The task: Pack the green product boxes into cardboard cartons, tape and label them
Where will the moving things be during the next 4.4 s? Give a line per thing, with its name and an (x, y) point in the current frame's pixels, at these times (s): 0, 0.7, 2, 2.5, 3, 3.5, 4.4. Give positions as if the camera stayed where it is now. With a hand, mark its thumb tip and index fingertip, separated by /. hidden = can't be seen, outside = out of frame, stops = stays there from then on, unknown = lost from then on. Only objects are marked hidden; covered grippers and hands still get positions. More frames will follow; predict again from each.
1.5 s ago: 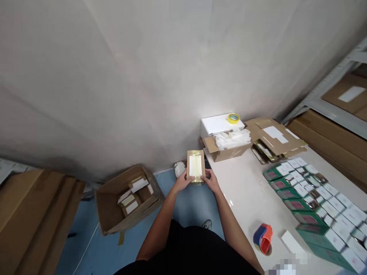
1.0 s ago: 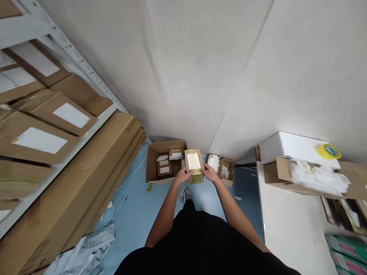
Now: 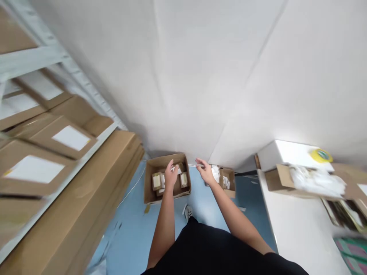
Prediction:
orange and blue tape dispenser: outside outside outside outside outside outside (297, 145)
left hand: (177, 165)/(174, 160) (297, 198)/(293, 187) (341, 265)/(340, 263) outside outside outside (302, 135)/(304, 132)
right hand: (197, 165)/(196, 159) (320, 222)/(324, 213) outside outside outside outside (296, 148)/(297, 147)

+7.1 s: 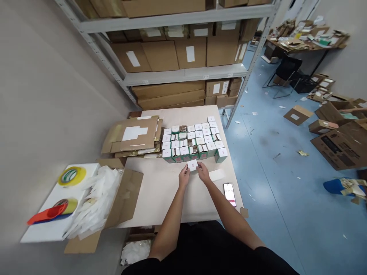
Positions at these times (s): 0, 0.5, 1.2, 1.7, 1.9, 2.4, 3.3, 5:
green product box with white top: (193, 167) (161, 187) (164, 188) (163, 191) (163, 191) (164, 192) (164, 191) hidden
left hand: (189, 168)/(187, 163) (156, 191)/(154, 184) (159, 193)/(164, 184) (159, 197)/(161, 189) (160, 196)/(161, 190) (162, 198)/(161, 192) (161, 192)/(156, 183) unknown
right hand: (197, 167)/(195, 163) (163, 185)/(161, 182) (165, 192)/(167, 188) (163, 198)/(165, 187) (163, 200)/(164, 189) (163, 203)/(164, 190) (162, 195)/(169, 184) (137, 191)/(143, 181)

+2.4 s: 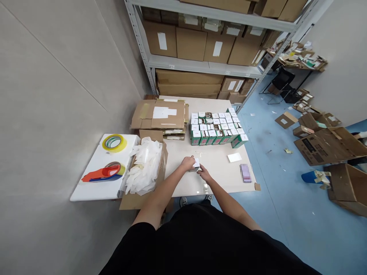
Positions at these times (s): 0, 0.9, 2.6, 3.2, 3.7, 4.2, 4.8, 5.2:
pink bottle: hidden hidden (199, 153) (214, 157) (220, 149) (225, 147) (224, 142) (224, 143)
left hand: (197, 168)/(194, 164) (195, 164)/(187, 158) unknown
right hand: (198, 172)/(196, 163) (196, 166)/(200, 159) (205, 147)/(207, 141) (215, 141)/(217, 135) (227, 158)/(221, 137) (230, 159)/(228, 135) (226, 156)/(232, 131) (225, 157)/(232, 131)

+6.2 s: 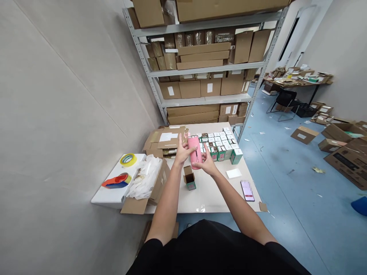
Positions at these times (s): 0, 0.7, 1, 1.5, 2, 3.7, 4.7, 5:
pink bottle: (195, 152) (193, 158) (189, 157) (190, 154) (190, 155) (185, 172) hidden hidden
left hand: (196, 146)/(180, 134) (193, 151)/(181, 139) (191, 151)/(178, 139) (190, 149)/(179, 138) (190, 149)/(181, 137) (187, 175)/(186, 166) (187, 178)/(189, 175) (188, 179)/(189, 174)
right hand: (193, 163)/(205, 143) (192, 167)/(201, 147) (189, 167)/(197, 148) stops

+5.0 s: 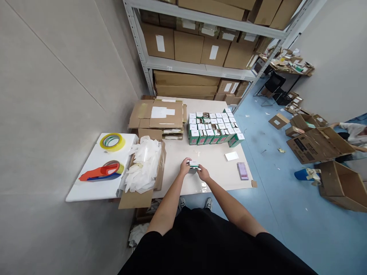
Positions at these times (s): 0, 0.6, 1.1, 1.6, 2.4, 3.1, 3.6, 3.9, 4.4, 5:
orange and blue tape dispenser: (103, 171) (103, 171) (103, 171) (103, 171) (103, 171) (106, 176) (162, 146) (214, 155) (231, 172) hidden
green product box with white top: (194, 167) (194, 165) (194, 165) (185, 154) stops
left hand: (192, 164)/(193, 158) (193, 170)/(194, 162) (192, 168)/(194, 162) (185, 160)/(186, 152) (162, 161)/(163, 152) (91, 216)/(82, 206) (136, 170)/(131, 160) (191, 151)/(192, 143) (213, 161)/(213, 155) (215, 154)/(215, 147)
right hand: (197, 170)/(195, 165) (198, 169)/(198, 165) (198, 172)/(196, 167) (190, 163)/(187, 154) (174, 161)/(173, 153) (115, 178)/(113, 177) (169, 153)/(168, 153) (217, 161)/(215, 161) (232, 176)/(232, 177) (225, 154)/(223, 150)

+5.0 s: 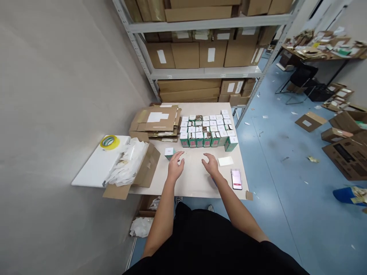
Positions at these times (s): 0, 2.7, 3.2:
bunch of flattened cartons with large white label: (155, 119) (143, 105) (148, 105)
left hand: (182, 159)/(185, 152) (115, 109)/(117, 107) (114, 108)/(115, 106)
right hand: (203, 159)/(202, 154) (173, 114)/(177, 111) (175, 113)/(179, 111)

